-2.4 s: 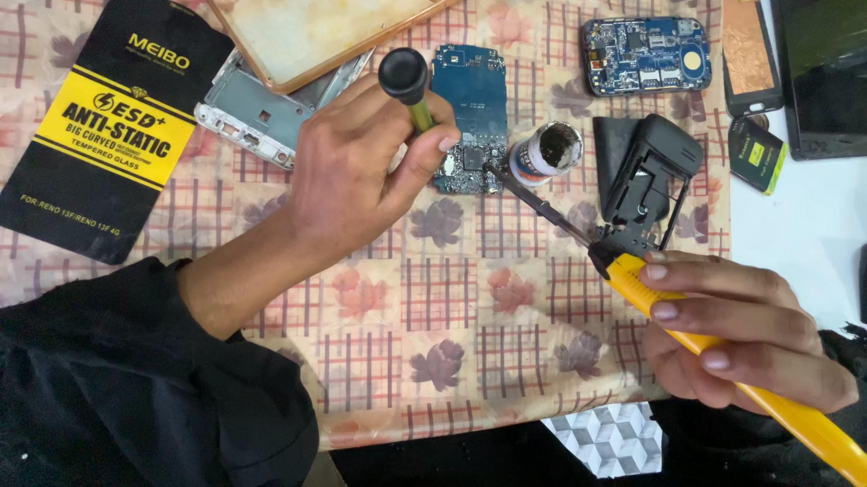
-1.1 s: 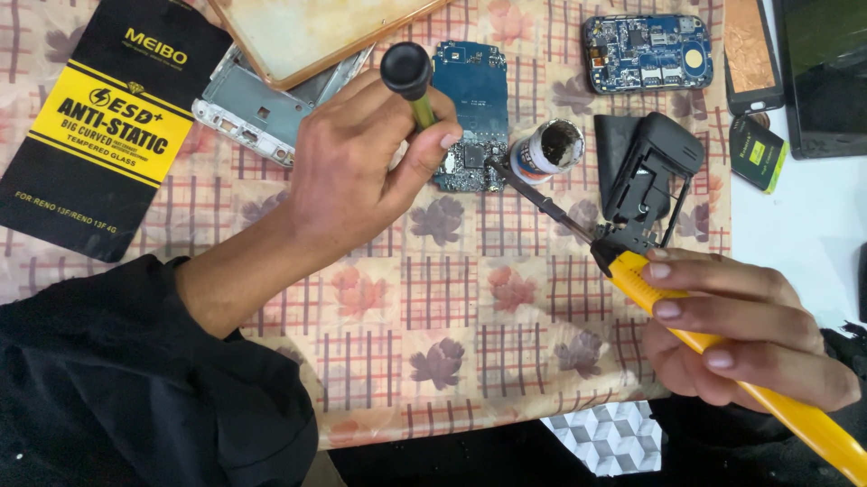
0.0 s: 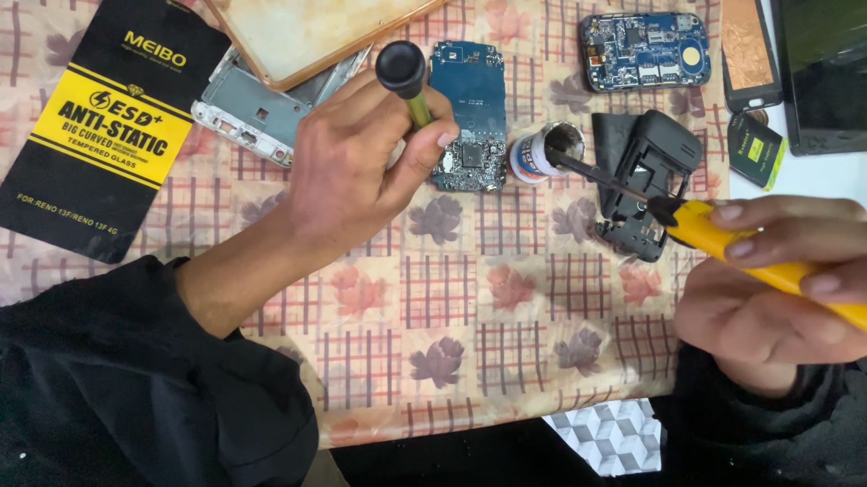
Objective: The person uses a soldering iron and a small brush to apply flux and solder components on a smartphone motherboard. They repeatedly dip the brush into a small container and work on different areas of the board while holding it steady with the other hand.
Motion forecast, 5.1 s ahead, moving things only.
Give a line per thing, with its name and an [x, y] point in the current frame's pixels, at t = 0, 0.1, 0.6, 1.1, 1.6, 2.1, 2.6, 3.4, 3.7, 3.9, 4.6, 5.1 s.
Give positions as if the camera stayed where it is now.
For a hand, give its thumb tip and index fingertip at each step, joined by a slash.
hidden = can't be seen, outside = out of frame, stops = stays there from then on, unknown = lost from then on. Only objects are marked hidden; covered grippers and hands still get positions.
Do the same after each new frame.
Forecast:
yellow soldering iron: [738, 246] [740, 240] [741, 250] [806, 293] [731, 304] [714, 297] [714, 298] [707, 302] [707, 306] [707, 305] [710, 309] [695, 324]
left hand: [452, 128]/[432, 131] [452, 128]/[432, 130] [452, 133]/[431, 137] [452, 130]/[432, 132] [449, 131]/[429, 135] [450, 133]/[430, 136] [453, 131]/[429, 132] [450, 133]/[433, 135] [453, 137]/[437, 129] [454, 136]/[438, 129] [460, 146]/[443, 132] [459, 146]/[441, 132]
right hand: [782, 325]/[796, 280] [807, 305]/[802, 250] [787, 320]/[798, 272] [861, 402]/[836, 332] [814, 418]/[779, 336] [751, 388]/[764, 333] [757, 387]/[766, 331] [692, 331]/[751, 331] [713, 357]/[756, 338] [715, 359]/[760, 341] [676, 313]/[730, 336] [735, 414]/[759, 360]

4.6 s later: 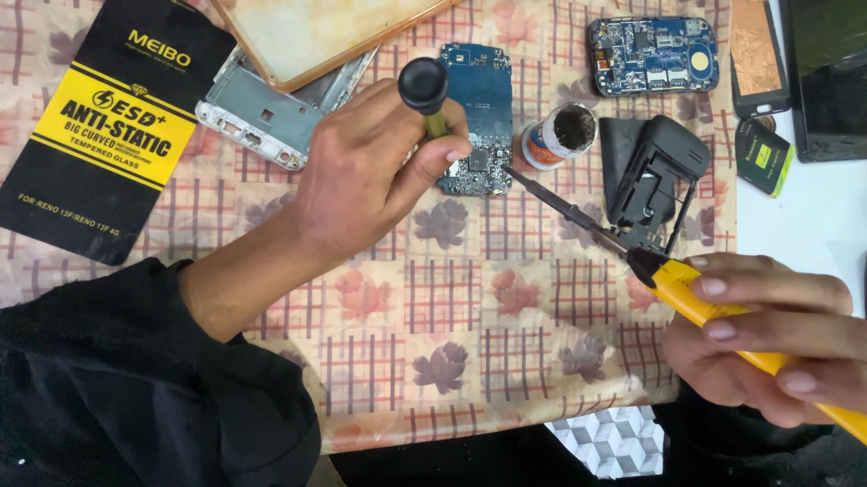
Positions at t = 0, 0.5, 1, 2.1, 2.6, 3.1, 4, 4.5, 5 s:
yellow soldering iron: [721, 317] [705, 332] [710, 326] [701, 306] [690, 313] [682, 316] [688, 350] [683, 352] [678, 356]
left hand: [470, 148]/[453, 132] [469, 147]/[451, 132] [471, 146]/[452, 135] [470, 134]/[448, 132] [469, 136]/[447, 134] [469, 133]/[452, 129] [467, 131]/[443, 131] [473, 128]/[449, 127] [475, 132]/[451, 128]
right hand: [686, 319]/[742, 344] [745, 424]/[771, 369] [681, 372]/[754, 361] [657, 326]/[735, 327] [700, 352]/[757, 335] [681, 363]/[748, 346] [701, 416]/[749, 381] [707, 422]/[750, 384] [690, 412]/[741, 389]

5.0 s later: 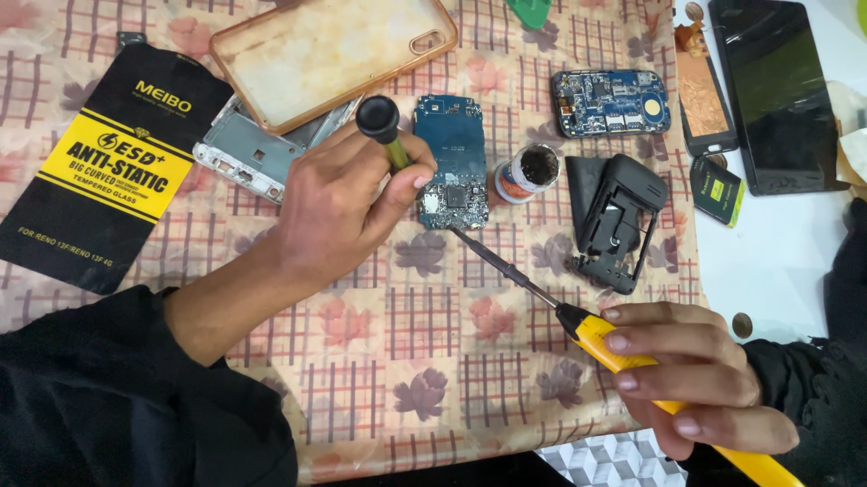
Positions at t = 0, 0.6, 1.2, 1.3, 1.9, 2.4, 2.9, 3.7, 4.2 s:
yellow soldering iron: [639, 372] [647, 367] [645, 367] [643, 354] [651, 372] [647, 372] [600, 408] [569, 413] [569, 414]
right hand: [654, 428]/[699, 402] [678, 430]/[710, 389] [648, 414]/[705, 391] [633, 386]/[700, 379] [695, 451]/[717, 400] [660, 427]/[707, 397] [599, 463]/[617, 447] [572, 459]/[573, 436] [573, 457]/[575, 435]

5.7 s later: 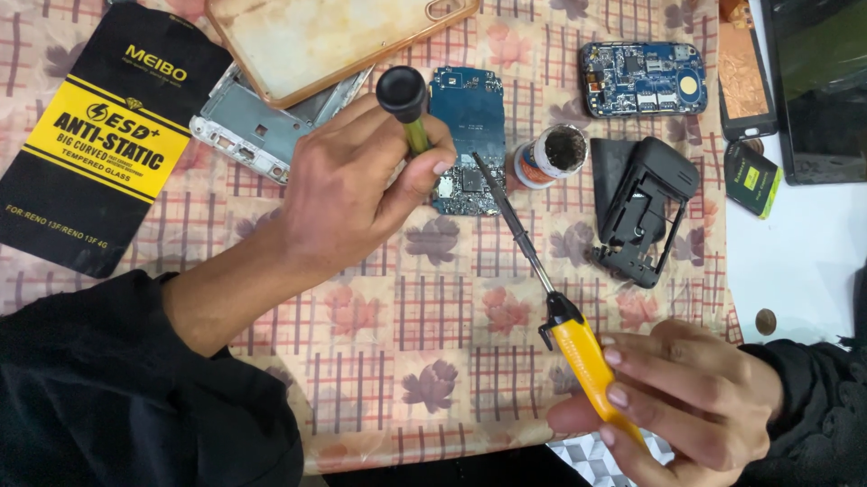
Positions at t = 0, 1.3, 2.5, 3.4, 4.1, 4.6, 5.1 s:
yellow soldering iron: [593, 372] [589, 359] [590, 344] [589, 354] [609, 345] [610, 347] [597, 353]
green screwdriver with black cap: [417, 134] [478, 254] [416, 241] [469, 275] [352, 131] [374, 102] [410, 116]
left hand: [451, 153]/[433, 154] [508, 279]/[504, 241] [457, 257]/[476, 212] [531, 308]/[516, 259] [398, 160]/[415, 142] [396, 123]/[406, 137] [428, 132]/[424, 139]
right hand: [574, 399]/[605, 423] [566, 393]/[595, 405] [567, 373]/[586, 394] [559, 378]/[583, 400] [576, 375]/[600, 395] [578, 382]/[630, 394] [568, 397]/[625, 401]

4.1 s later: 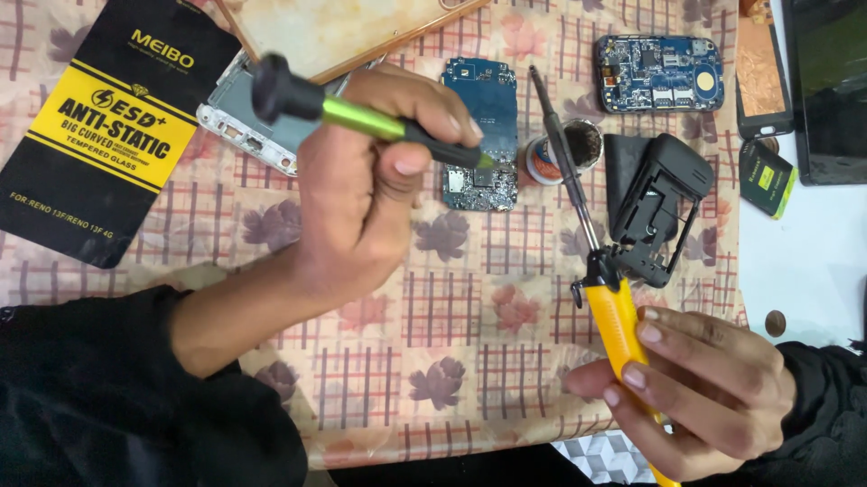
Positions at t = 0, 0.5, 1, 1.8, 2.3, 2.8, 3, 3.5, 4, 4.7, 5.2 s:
yellow soldering iron: [625, 345] [626, 347] [613, 353] [611, 355] [605, 358] [603, 355] [605, 356] [643, 332] [641, 327] stops
green screwdriver with black cap: [368, 122] [390, 88] [427, 104] [413, 89] [417, 92] [435, 97] [434, 96] [441, 98] [434, 98] stops
left hand: [419, 155]/[434, 133] [415, 112]/[422, 126] [447, 122]/[440, 128] [441, 101]/[435, 107] [445, 106]/[435, 102] [457, 123]/[441, 108] [459, 126]/[443, 96] [469, 114]/[453, 101] [473, 113]/[453, 98] [467, 114]/[453, 89] [461, 117]/[453, 63]
right hand: [589, 373]/[615, 396] [590, 380]/[646, 396] [581, 396]/[641, 404] [584, 399]/[633, 405] [575, 404]/[634, 413] [577, 400]/[632, 403] [575, 399]/[631, 406] [612, 382]/[681, 371] [610, 384]/[681, 362] [613, 384]/[681, 362] [617, 390]/[683, 366]

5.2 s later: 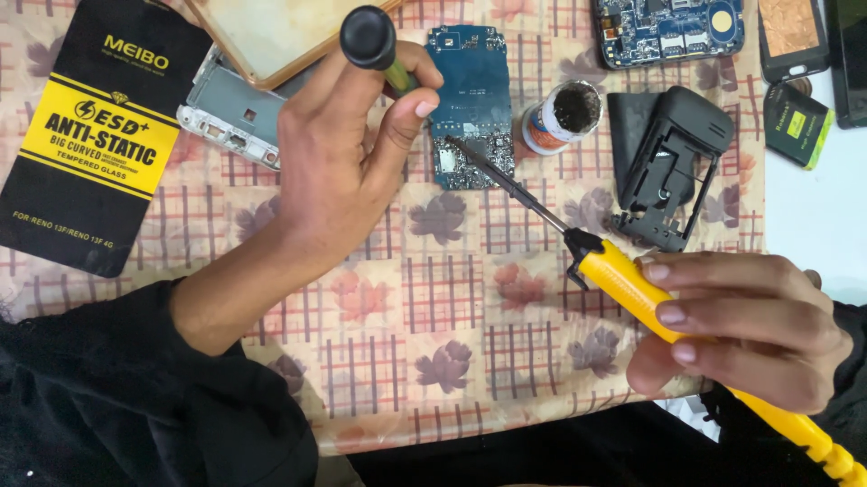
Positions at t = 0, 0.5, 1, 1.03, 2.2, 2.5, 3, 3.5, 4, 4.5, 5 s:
yellow soldering iron: [648, 300] [646, 298] [653, 318] [652, 318] [679, 327] [684, 337] [665, 331] [661, 336] [667, 326] [671, 322] [702, 296]
green screwdriver with black cap: [396, 74] [396, 73] [395, 71] [394, 72] [396, 73] [396, 75] [395, 74] [396, 78] [394, 80] [396, 78] [379, 97]
left hand: [433, 93]/[418, 34] [436, 89]/[418, 49] [432, 87]/[414, 77] [431, 87]/[415, 76] [433, 88]/[416, 73] [435, 89]/[417, 79] [433, 88]/[419, 79] [434, 89]/[419, 78] [431, 94]/[421, 77] [436, 88]/[421, 80] [412, 104]/[407, 93]
right hand: [625, 369]/[693, 343] [623, 361]/[690, 343] [624, 373]/[713, 355] [623, 370]/[710, 354] [662, 384]/[734, 361] [668, 424]/[737, 380] [660, 405]/[744, 374] [649, 398]/[734, 375] [645, 381]/[734, 363] [643, 372]/[741, 365] [663, 353]/[771, 346]

